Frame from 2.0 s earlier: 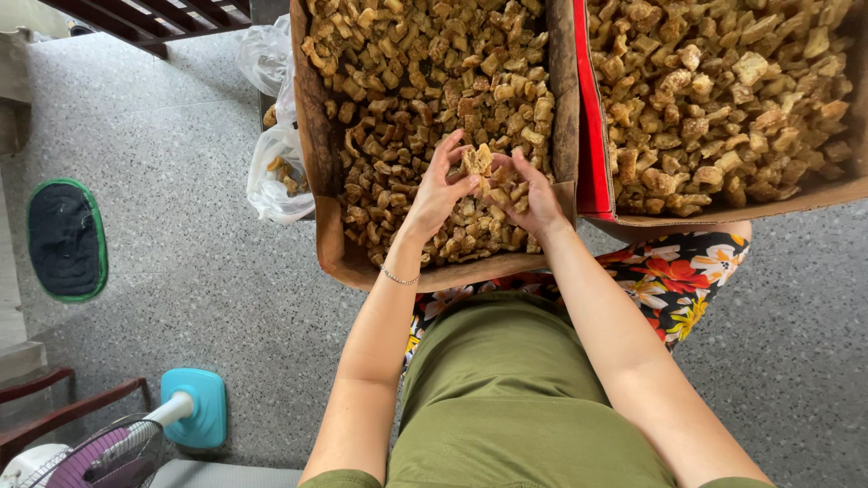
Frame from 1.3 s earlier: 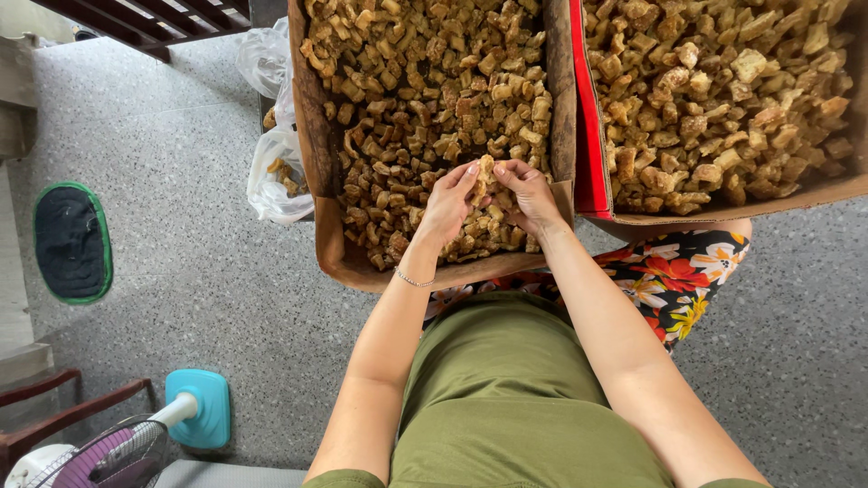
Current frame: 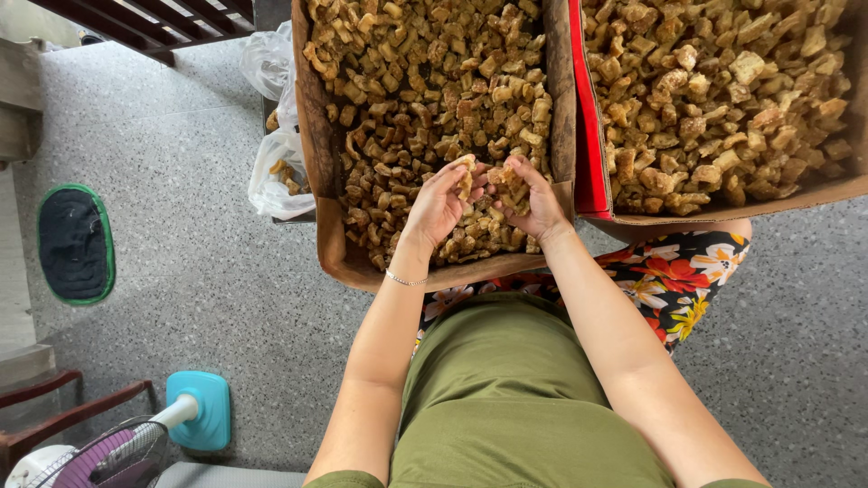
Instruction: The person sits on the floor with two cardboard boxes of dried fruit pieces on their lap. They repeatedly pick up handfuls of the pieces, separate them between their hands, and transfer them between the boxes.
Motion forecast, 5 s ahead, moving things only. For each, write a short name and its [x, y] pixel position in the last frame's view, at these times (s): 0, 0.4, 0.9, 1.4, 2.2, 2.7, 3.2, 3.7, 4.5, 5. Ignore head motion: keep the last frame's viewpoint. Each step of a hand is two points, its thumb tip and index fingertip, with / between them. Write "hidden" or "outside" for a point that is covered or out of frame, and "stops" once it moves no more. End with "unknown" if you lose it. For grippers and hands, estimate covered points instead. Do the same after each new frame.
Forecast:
handful of dried fruit pieces: [506, 188] [507, 189] [511, 184] [511, 191] [497, 195] [500, 199] [504, 192] [515, 184] [570, 147] hidden
left hand: [460, 166]/[474, 158] [489, 177]/[486, 160] [486, 201]/[490, 152] [492, 199]/[504, 156] [483, 156]/[479, 174] [490, 165]/[489, 165] [485, 162]/[491, 159] [482, 162]/[486, 155] [482, 257]/[457, 195] [474, 250]/[456, 203]
right hand: [515, 160]/[508, 160] [514, 158]/[510, 158] [532, 150]/[503, 158] [532, 149]/[496, 156] [497, 170]/[489, 177] [502, 169]/[494, 169] [510, 163]/[499, 164] [533, 150]/[508, 162] [600, 112]/[574, 115] [699, 31]/[718, 17]

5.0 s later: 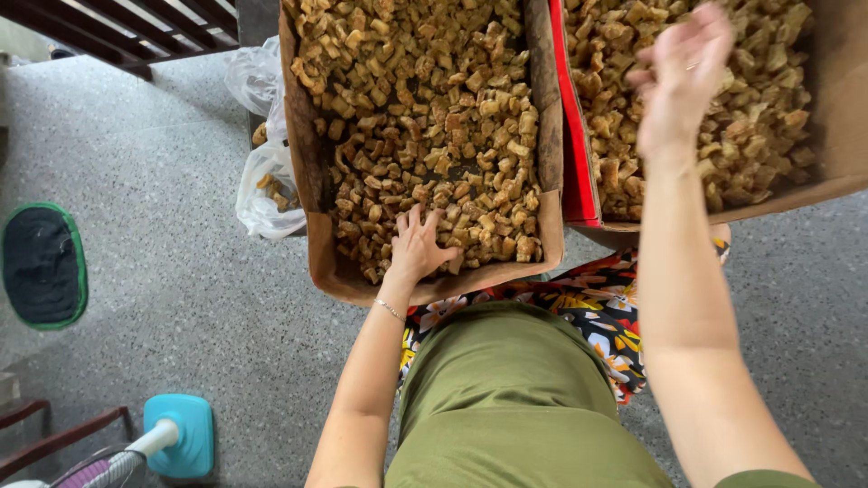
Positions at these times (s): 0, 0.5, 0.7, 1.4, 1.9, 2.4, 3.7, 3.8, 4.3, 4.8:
handful of dried fruit pieces: hidden hidden [468, 195] [487, 182] [492, 185] [516, 177] [497, 184] stops
left hand: [458, 255]/[437, 209] [454, 232]/[441, 202] [464, 190]/[451, 184] [452, 154]/[471, 164] [468, 172]/[479, 146] [500, 234]/[501, 196] [482, 165]/[482, 143] [478, 173]/[478, 143] [463, 185]/[496, 150] [485, 170]/[486, 139]
right hand: [662, 39]/[679, 25] [505, 162]/[499, 157] [511, 154]/[492, 150] [526, 150]/[476, 150] [527, 150]/[479, 149] [544, 148]/[515, 139] [528, 149]/[487, 142] [529, 149]/[489, 141] [528, 149]/[482, 148] [523, 150]/[478, 150]

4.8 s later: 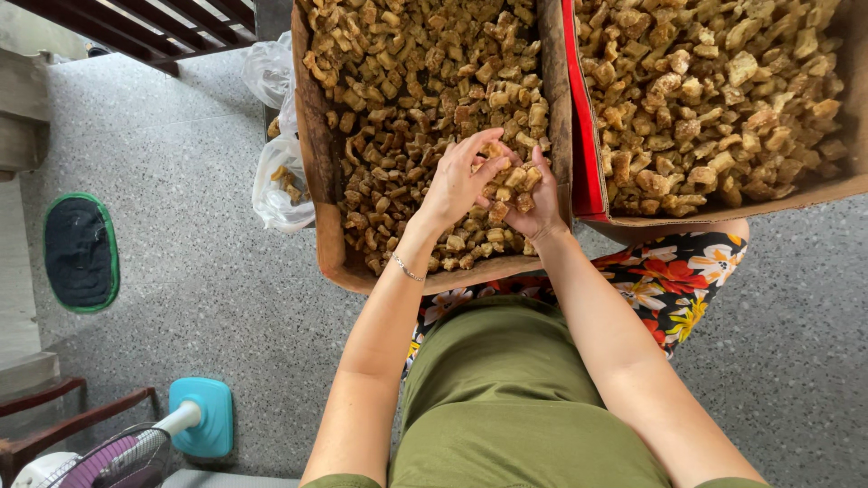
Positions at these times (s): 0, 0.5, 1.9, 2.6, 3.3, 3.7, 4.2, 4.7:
handful of dried fruit pieces: hidden hidden hidden [494, 176] [492, 182] [488, 179] [496, 182] [509, 185]
left hand: [501, 165]/[503, 134] [422, 174]/[418, 157] [419, 217]/[394, 187] [456, 156]/[457, 153] [478, 182]/[472, 170] [471, 183]/[465, 184] [472, 163]/[471, 152] [499, 168]/[505, 154]
right hand: [541, 146]/[495, 145] [532, 149]/[506, 157] [509, 164]/[499, 157] [536, 149]/[486, 148] [500, 165]/[483, 157] [486, 179]/[484, 161] [520, 156]/[494, 148] [535, 152]/[495, 153]

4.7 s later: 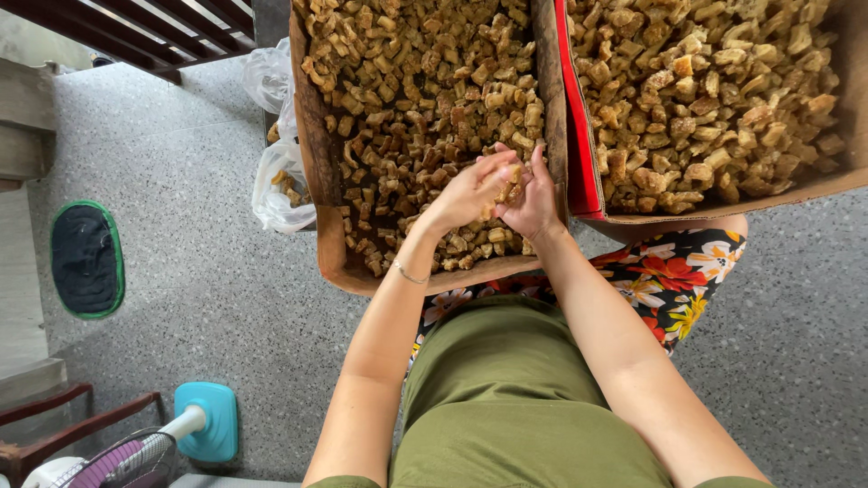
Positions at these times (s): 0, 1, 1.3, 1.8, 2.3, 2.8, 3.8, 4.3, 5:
handful of dried fruit pieces: [513, 183] [722, 65] hidden hidden hidden hidden hidden hidden hidden
handful of dried fruit pieces: hidden [470, 166] [484, 161] [491, 177] [490, 177] [489, 172] [488, 173] [512, 181] [520, 180]
left hand: [503, 166]/[509, 152] [450, 165]/[464, 155] [477, 168]/[476, 152] [475, 173]/[484, 171] [480, 168]/[477, 167] [463, 160]/[485, 164] [485, 177]/[478, 164] [503, 191]/[515, 159] [458, 204]/[456, 170]
right hand: [539, 150]/[498, 151] [733, 20]/[761, 0] [505, 146]/[513, 120] [508, 167]/[493, 160] [509, 167]/[497, 164] [516, 168]/[511, 166] [495, 181]/[490, 169] [532, 148]/[500, 159] [539, 155]/[523, 155]

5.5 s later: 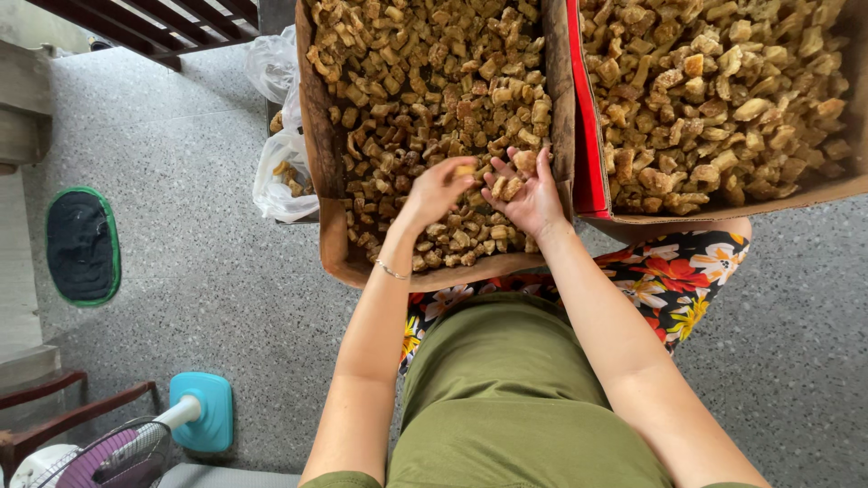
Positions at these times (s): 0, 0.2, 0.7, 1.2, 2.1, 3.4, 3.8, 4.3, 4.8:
handful of dried fruit pieces: [513, 178] [513, 182] [509, 181] [523, 177] [517, 183] [516, 177] [519, 183] [527, 176] [691, 15]
left hand: [467, 180]/[467, 162] [512, 165]/[513, 148] [480, 145]/[486, 124] [456, 213]/[459, 180] [491, 177]/[516, 151] [464, 173]/[469, 157] [500, 179]/[518, 154] [445, 182]/[445, 148] [446, 265]/[411, 214]
right hand: [548, 150]/[511, 153] [533, 152]/[498, 154] [535, 148]/[500, 148] [546, 150]/[520, 148] [556, 148]/[503, 144] [562, 147]/[510, 141] [558, 147]/[507, 143] [568, 139]/[527, 141] outside

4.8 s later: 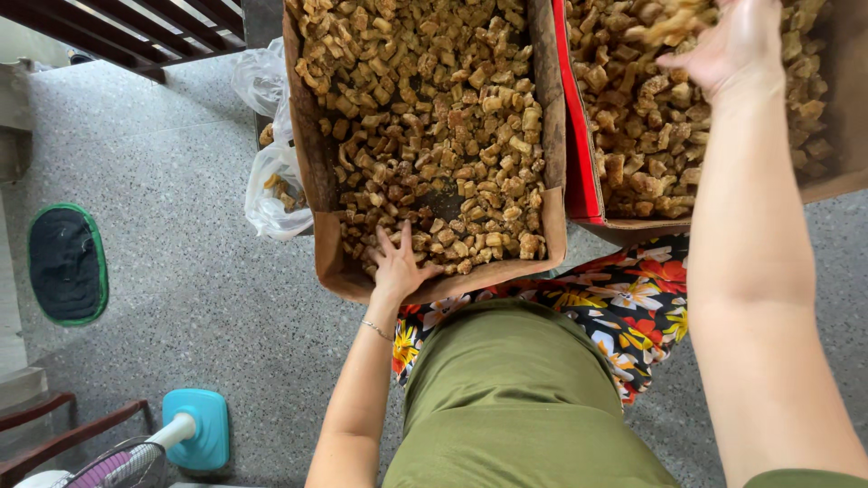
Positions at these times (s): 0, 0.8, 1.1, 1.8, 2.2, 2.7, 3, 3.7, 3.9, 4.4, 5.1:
handful of dried fruit pieces: hidden [460, 196] [492, 188] [498, 193] [500, 190] [506, 194] [510, 193] [497, 199] [505, 196] [504, 192] [686, 37]
left hand: [440, 272]/[404, 221] [450, 169]/[468, 167] [474, 163]/[476, 157] [467, 152]/[481, 161] [467, 181]/[475, 144] [488, 176]/[496, 152] [501, 199]/[500, 176] [488, 181]/[482, 173] [494, 183]/[486, 178] [482, 176]/[481, 166] [502, 222]/[471, 164]
right hand: outside [521, 157]/[492, 160] [532, 152]/[486, 157] [532, 155]/[485, 155] [536, 153]/[485, 150] [532, 153]/[492, 156] [529, 154]/[491, 154] [496, 180]/[492, 178] [503, 174]/[504, 168] [533, 158]/[493, 154] outside

